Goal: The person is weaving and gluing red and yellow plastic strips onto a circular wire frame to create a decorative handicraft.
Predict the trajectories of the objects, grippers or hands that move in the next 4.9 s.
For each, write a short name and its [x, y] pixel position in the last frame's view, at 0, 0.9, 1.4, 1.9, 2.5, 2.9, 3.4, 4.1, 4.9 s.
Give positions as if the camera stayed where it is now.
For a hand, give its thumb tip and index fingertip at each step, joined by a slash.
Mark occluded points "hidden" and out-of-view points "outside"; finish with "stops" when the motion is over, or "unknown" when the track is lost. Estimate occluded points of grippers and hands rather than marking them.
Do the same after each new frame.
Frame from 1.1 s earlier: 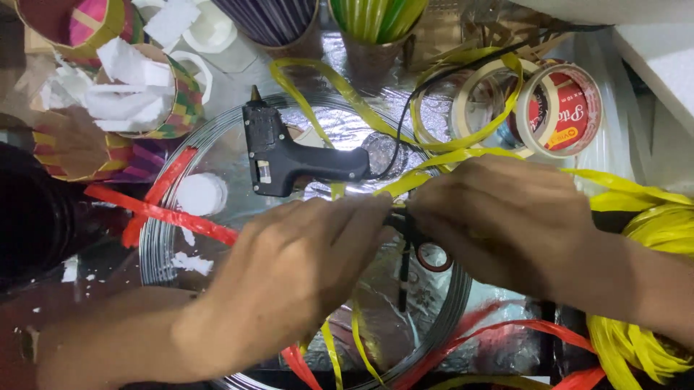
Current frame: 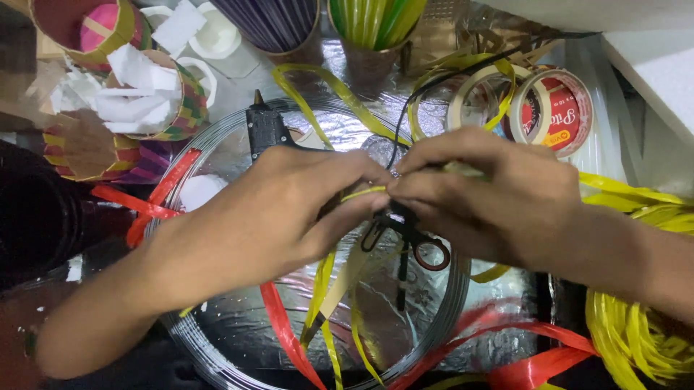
black hot glue gun: [271, 134] [271, 134] [282, 154] [320, 211] [503, 225] [489, 215] [474, 207] stops
green stick with red wrapped tip: [369, 193] [320, 154] [272, 98] [228, 45] [364, 190] [372, 198] stops
long yellow plastic strip: [461, 169] [382, 192] [397, 173] stops
left hand: [381, 204]/[391, 186] [242, 149]/[252, 157] unknown
right hand: [409, 207]/[396, 185] [387, 166]/[377, 135] [327, 147]/[313, 132] [330, 162]/[343, 161] [504, 195]/[476, 191] [479, 201]/[480, 202] [472, 193]/[476, 198] [470, 186]/[478, 198] [471, 198]/[487, 194]

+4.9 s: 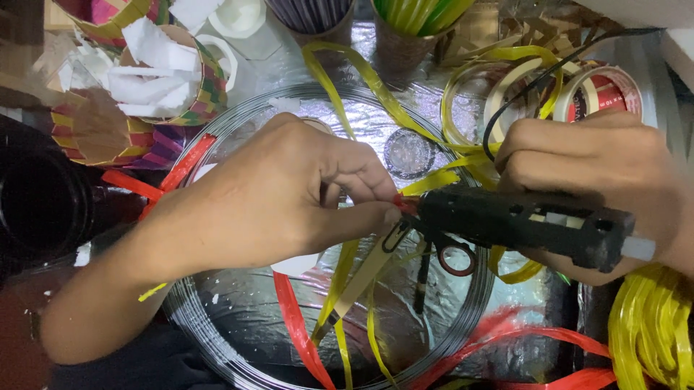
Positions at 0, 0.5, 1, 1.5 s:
black hot glue gun: [523, 224] [525, 220] [525, 219] [473, 189]
green stick with red wrapped tip: [406, 205] [408, 207] [408, 208] [344, 226]
left hand: [396, 214]/[388, 217] [394, 213]/[393, 221] [395, 217]/[390, 222] [306, 254]/[296, 267]
right hand: [512, 207]/[526, 203] [513, 194]/[530, 202] [516, 188]/[521, 201] [487, 176]/[479, 163]

